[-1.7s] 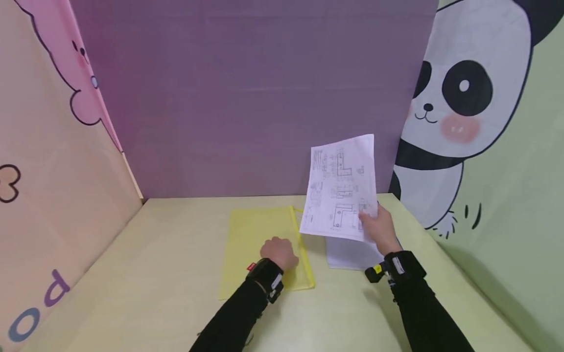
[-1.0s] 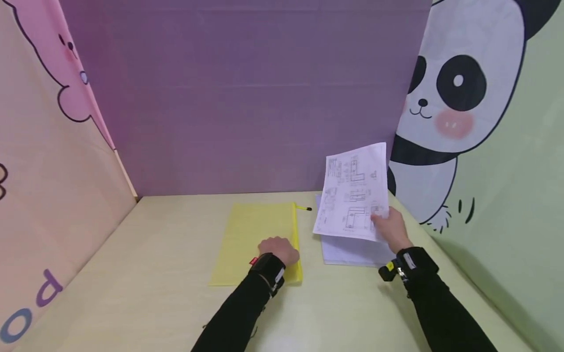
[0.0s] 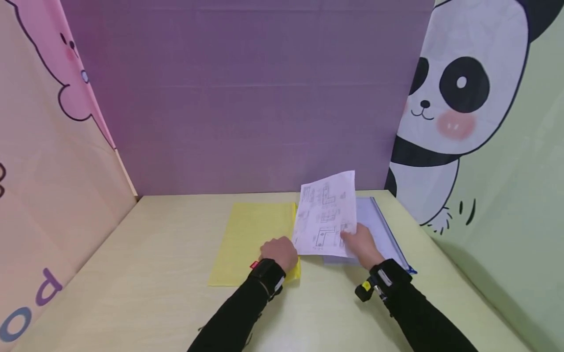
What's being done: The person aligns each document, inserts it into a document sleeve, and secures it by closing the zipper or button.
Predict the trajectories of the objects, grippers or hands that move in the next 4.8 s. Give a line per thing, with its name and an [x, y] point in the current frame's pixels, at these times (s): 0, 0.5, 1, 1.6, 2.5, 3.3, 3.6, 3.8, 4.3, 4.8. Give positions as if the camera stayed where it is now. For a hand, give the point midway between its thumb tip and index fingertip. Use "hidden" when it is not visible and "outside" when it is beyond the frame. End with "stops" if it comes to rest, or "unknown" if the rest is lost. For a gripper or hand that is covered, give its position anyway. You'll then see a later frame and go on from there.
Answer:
white sheet with printed diagrams: [326, 216] [325, 231] [322, 234] [319, 239] [315, 237] [307, 236] [305, 236] [304, 236] [301, 236] [299, 236]
right hand: [344, 228] [345, 243] [342, 245] [340, 247] [348, 249] [339, 248] [337, 247] [336, 248] [333, 248] [331, 247]

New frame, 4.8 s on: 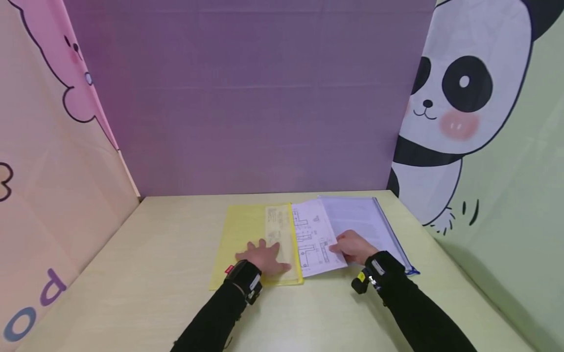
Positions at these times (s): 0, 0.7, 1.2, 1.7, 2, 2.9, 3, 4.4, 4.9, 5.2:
white sheet with printed diagrams: [300, 237] [298, 236] [294, 236] [291, 237] [291, 237] [289, 237] [287, 237] [281, 238] [279, 238] [276, 238]
right hand: [333, 247] [329, 248] [324, 249] [321, 249] [324, 248] [323, 248] [321, 248] [313, 251] [311, 253] [308, 252]

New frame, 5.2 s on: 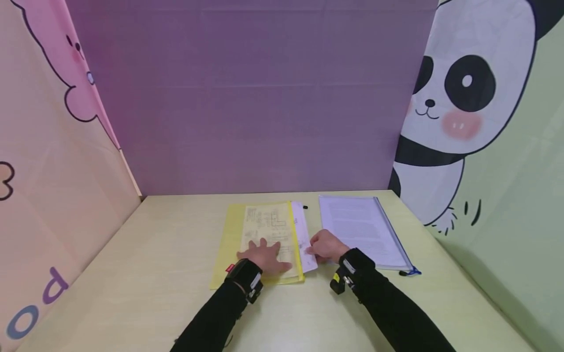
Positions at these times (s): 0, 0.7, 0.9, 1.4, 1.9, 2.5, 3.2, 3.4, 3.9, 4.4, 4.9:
white sheet with printed diagrams: [277, 238] [275, 238] [274, 238] [272, 237] [272, 237] [272, 238] [267, 239] stops
right hand: [309, 252] [310, 255] [310, 254] [306, 254] [307, 256] [307, 255] [300, 255] [299, 248] stops

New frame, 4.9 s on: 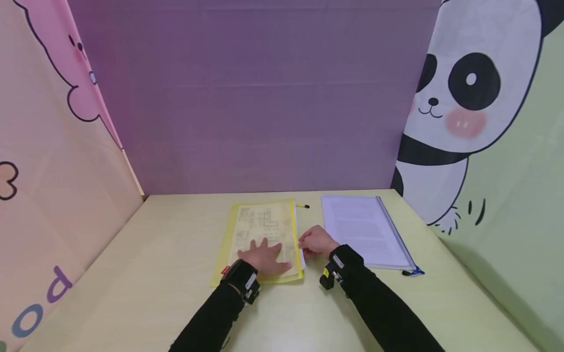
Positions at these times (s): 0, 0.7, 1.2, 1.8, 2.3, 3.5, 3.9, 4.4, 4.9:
white sheet with printed diagrams: [267, 238] [261, 239] [259, 238] [257, 238] [257, 241] stops
left hand: [287, 254] [286, 256] [286, 257] [287, 258] [290, 255] [266, 267] [266, 267] unknown
right hand: [300, 246] [297, 247] [295, 247] [294, 249] [300, 252] [323, 229] stops

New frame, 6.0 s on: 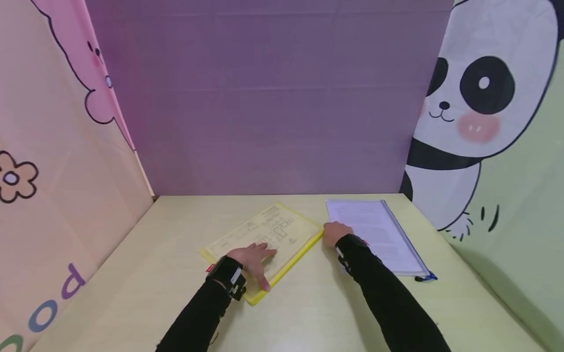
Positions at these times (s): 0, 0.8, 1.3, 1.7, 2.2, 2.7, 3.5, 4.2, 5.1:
right hand: [329, 235] [325, 239] [324, 240] [323, 241] [322, 243] [321, 243] [321, 243] [318, 244] [315, 248]

